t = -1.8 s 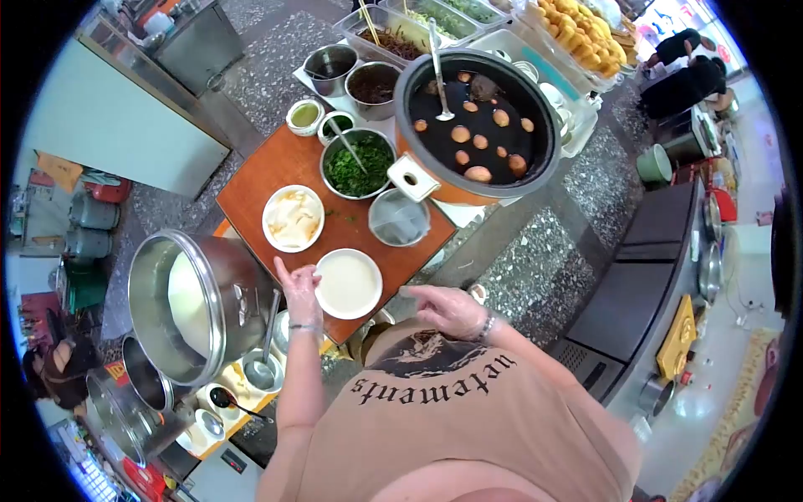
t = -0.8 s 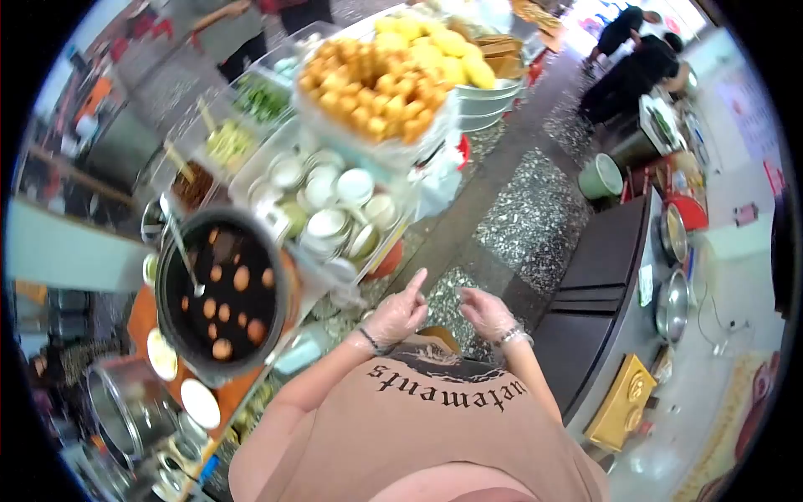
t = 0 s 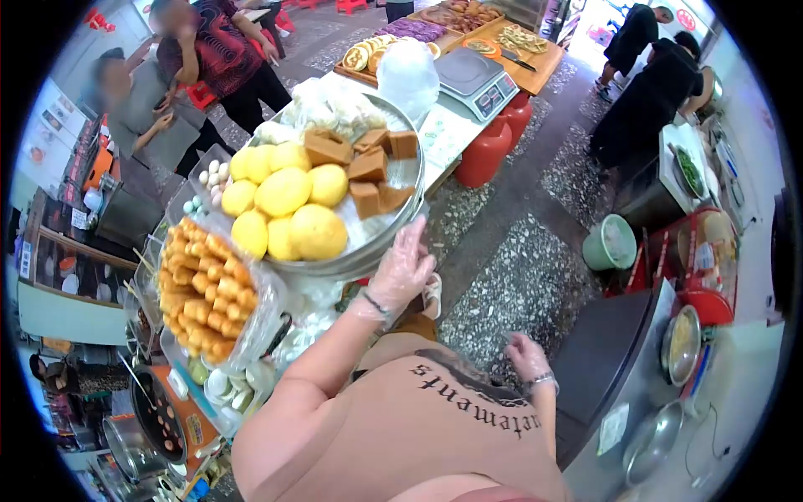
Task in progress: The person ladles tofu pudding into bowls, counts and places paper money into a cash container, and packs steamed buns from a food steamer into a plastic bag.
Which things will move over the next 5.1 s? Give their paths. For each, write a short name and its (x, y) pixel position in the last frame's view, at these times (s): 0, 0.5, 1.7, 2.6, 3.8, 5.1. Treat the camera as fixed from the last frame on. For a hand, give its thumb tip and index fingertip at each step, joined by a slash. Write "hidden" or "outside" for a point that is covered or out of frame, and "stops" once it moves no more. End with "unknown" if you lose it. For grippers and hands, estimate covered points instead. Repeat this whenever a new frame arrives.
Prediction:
orange plate with a pancake: (481, 46) (481, 46) (485, 42) (359, 56) (348, 99) (348, 99)
left hand: (427, 261)/(422, 219) (479, 129)/(474, 105) (480, 126)/(463, 129) (431, 101)/(415, 95) (383, 138)/(376, 134) (572, 55)/(567, 51)
right hand: (509, 348)/(513, 336) (534, 183)/(533, 179) (498, 56)/(496, 56) (383, 56)/(379, 57) outside/(417, 5) (564, 89)/(554, 83)

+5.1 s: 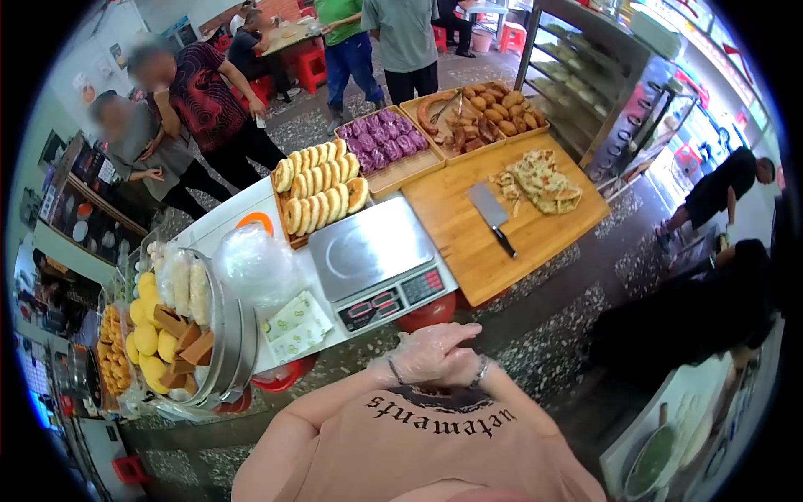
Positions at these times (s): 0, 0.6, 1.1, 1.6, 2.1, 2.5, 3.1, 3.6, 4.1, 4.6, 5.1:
left hand: (462, 354)/(473, 332) (503, 210)/(510, 209) (494, 241)/(487, 238) (520, 251)/(508, 241) (540, 226)/(531, 221) (579, 212)/(569, 207) (574, 214)/(566, 209) (569, 211)/(562, 207) stops
right hand: (427, 383)/(414, 368) (489, 287)/(488, 296) (565, 237)/(558, 236) (586, 184)/(587, 166) (613, 110)/(615, 90) (605, 90)/(610, 82) (603, 89)/(608, 81) (603, 88)/(608, 81) (604, 86)/(608, 81) (604, 89)/(608, 82) (601, 89)/(603, 87)

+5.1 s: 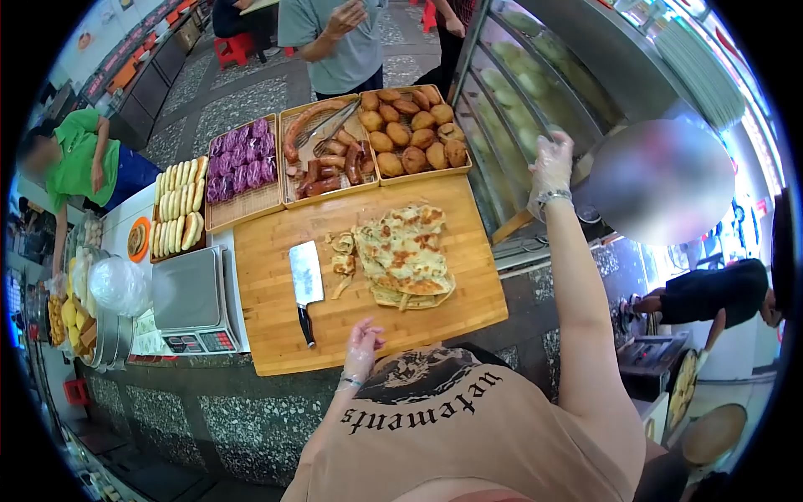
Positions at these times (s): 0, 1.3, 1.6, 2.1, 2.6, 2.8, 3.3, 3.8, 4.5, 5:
left hand: (373, 333)/(371, 320) (375, 341)/(376, 332) (374, 340)/(375, 333) (377, 341)/(377, 333) (379, 334)/(379, 326) (381, 334)/(381, 325) stops
right hand: (539, 141)/(551, 136) (534, 127)/(543, 127) (533, 127)/(545, 115) (427, 100)/(445, 34) (536, 170)/(566, 131) (539, 170)/(566, 131) (542, 168)/(573, 134) (546, 171)/(577, 139) (542, 171)/(574, 135) (608, 162)/(606, 152)

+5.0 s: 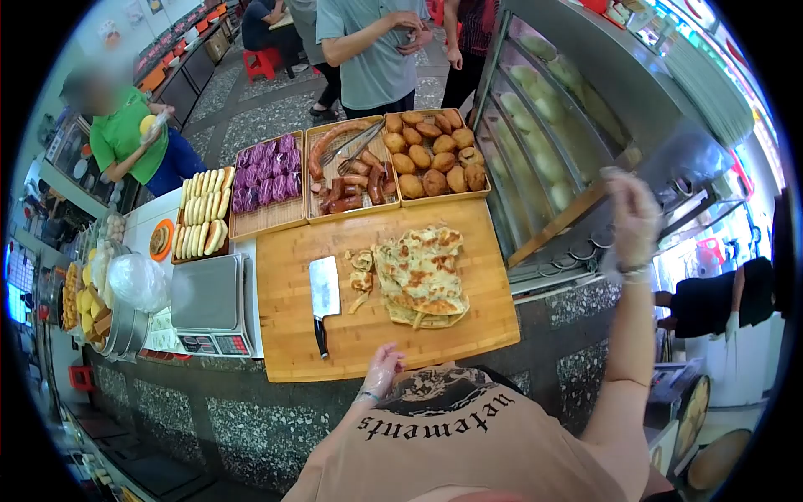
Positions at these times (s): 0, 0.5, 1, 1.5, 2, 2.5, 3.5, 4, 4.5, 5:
white rectangular tray: hidden hidden hidden (537, 215) (444, 301) (436, 304) (709, 97) hidden hidden hidden
left hand: (395, 355)/(395, 346) (403, 358)/(405, 347) (408, 353)/(411, 345) (403, 311)/(412, 306) (416, 333)/(416, 314) (412, 336)/(405, 317) (524, 289)/(523, 257) (413, 331)/(411, 318) (165, 321)/(156, 313) (105, 268)/(105, 266)
right hand: (614, 186)/(613, 176) (733, 93)/(735, 86) (734, 90)/(738, 84) (631, 263)/(623, 253) (489, 320)/(489, 298) (470, 309)/(453, 269) (725, 101)/(718, 83) (723, 71)/(722, 60) (338, 342)/(329, 323) (252, 368)/(247, 354)

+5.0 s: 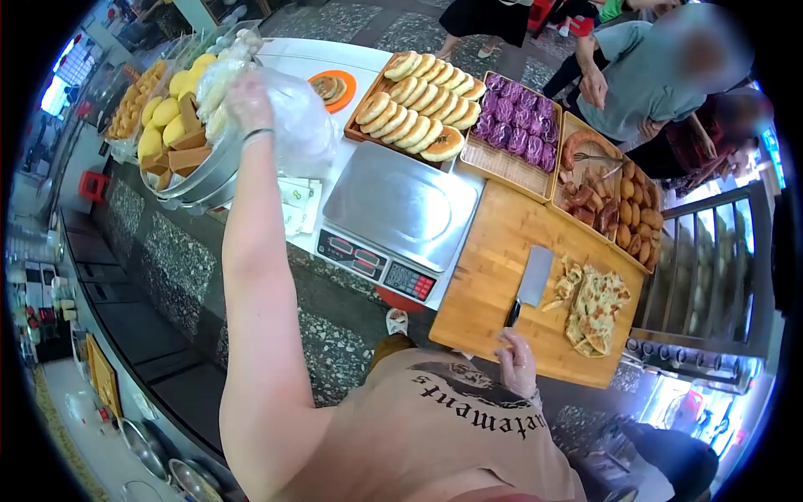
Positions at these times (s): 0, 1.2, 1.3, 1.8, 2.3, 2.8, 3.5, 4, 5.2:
clear plastic bag: (284, 110) (573, 326) (594, 350) (620, 391) (633, 378) (662, 330) (681, 372) (664, 370) (652, 383)
left hand: (265, 85)/(263, 82) (528, 338)/(536, 314) (594, 335)/(585, 292) (615, 381)/(610, 378) (632, 387)/(626, 381) (655, 322)/(655, 318) (663, 359)/(665, 355) (646, 361)/(650, 358) (638, 367)/(641, 365)
right hand: (501, 352)/(505, 335) (597, 365)/(594, 360) (611, 381)/(611, 374) (660, 408)/(672, 394) (640, 373)/(646, 363) (666, 350)/(666, 346) (702, 383)/(710, 370) (701, 364)/(716, 359) (730, 370)/(749, 380)

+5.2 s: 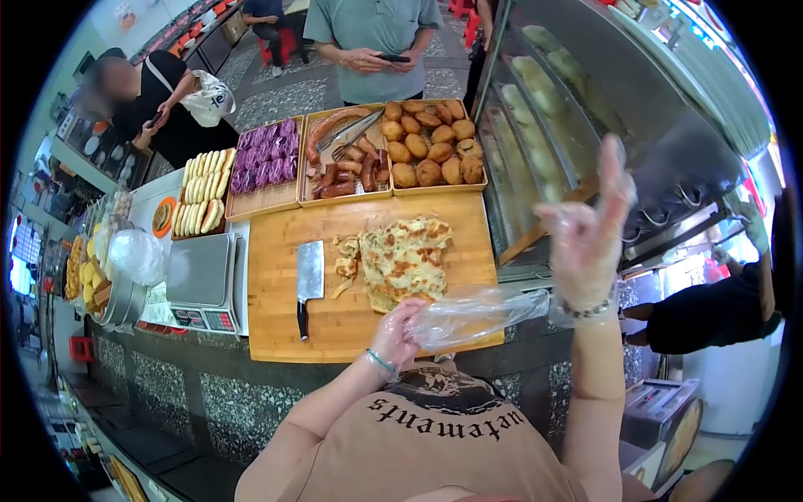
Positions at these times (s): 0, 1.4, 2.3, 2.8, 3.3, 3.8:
clear plastic bag: (477, 318) (480, 307) (627, 266) (638, 262) (652, 266) (629, 255)
metal steamer drawer: (655, 216) (642, 236) (643, 266) stops
pale steamed bun: hidden hidden hidden (659, 231) (738, 235) (624, 261)
left hand: (415, 308)/(419, 304) (419, 292)/(423, 287) (591, 273)/(586, 239) (596, 242)/(594, 252) (612, 235)/(611, 249) (605, 239)/(607, 252)
right hand: (569, 202)/(627, 165) (652, 265)/(658, 268) (652, 207)/(661, 199) (657, 232)/(663, 216) (743, 241)/(742, 227) (634, 250)/(637, 230)

